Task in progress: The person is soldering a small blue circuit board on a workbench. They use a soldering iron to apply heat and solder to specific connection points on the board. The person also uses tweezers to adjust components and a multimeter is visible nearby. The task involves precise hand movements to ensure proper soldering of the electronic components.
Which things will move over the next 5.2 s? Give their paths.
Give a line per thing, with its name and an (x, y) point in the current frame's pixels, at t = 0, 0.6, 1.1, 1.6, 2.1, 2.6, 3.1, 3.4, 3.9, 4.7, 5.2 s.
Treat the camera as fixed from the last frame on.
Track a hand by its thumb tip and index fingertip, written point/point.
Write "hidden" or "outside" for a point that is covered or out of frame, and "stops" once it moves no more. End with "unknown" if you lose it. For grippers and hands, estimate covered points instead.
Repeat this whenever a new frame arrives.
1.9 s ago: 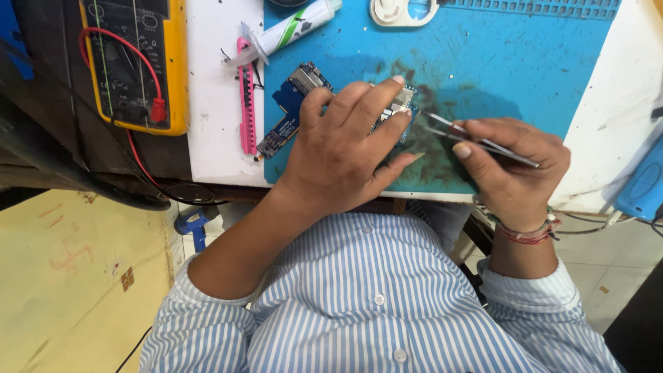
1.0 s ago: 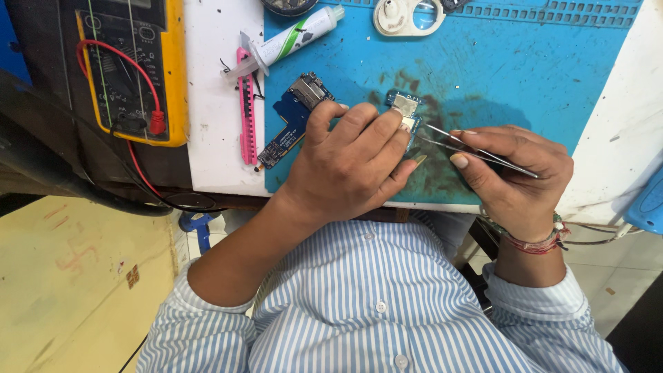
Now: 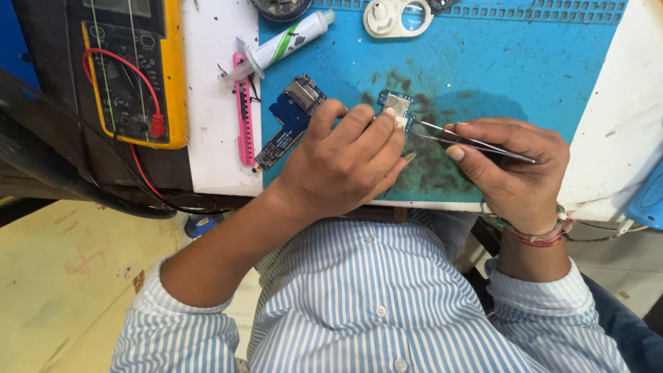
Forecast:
left hand: (404, 158)/(395, 129) (402, 157)/(398, 125) (394, 145)/(397, 125) (391, 147)/(397, 129) (393, 160)/(392, 141) (392, 160)/(391, 141) unknown

